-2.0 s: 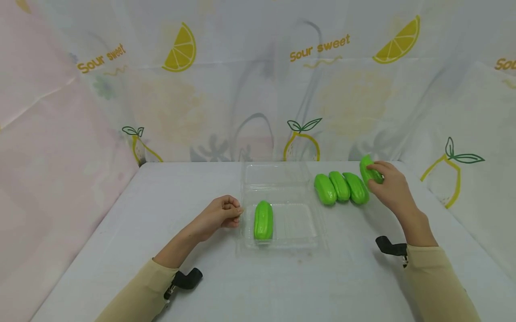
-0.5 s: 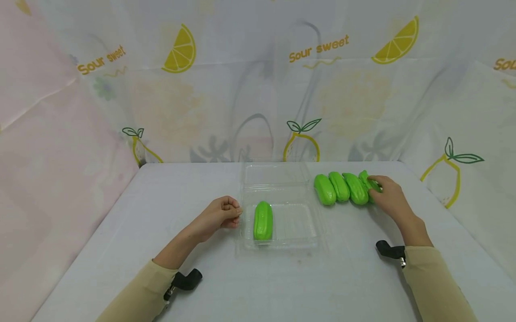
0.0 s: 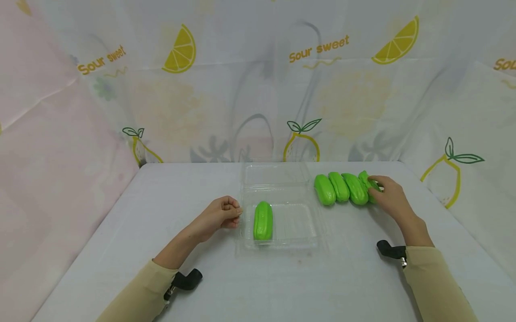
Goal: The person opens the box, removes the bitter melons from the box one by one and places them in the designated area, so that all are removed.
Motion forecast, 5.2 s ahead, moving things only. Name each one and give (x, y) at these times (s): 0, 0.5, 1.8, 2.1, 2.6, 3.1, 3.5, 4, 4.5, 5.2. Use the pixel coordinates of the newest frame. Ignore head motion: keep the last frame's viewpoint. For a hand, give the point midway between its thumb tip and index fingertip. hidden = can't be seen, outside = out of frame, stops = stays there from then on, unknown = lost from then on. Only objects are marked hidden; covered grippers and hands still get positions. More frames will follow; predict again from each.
right hand: (367, 183) (366, 178) (325, 181) (315, 185) (296, 197) (281, 206) (272, 212) (259, 218) (248, 220) (245, 222)

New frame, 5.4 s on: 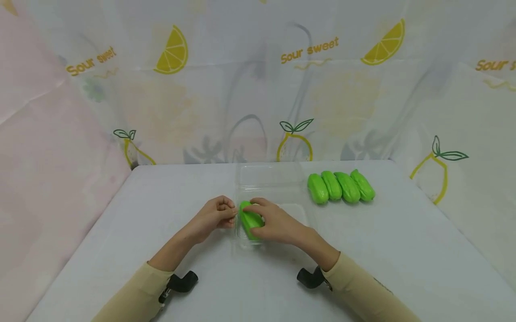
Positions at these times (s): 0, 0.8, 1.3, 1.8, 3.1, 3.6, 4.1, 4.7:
green bitter melon: (252, 221) (259, 213) (269, 203) (285, 196) (336, 170) (353, 167) (372, 171) (379, 179)
right hand: (243, 221) (253, 215) (263, 205) (281, 197) (334, 171) (352, 168) (369, 171) (376, 178)

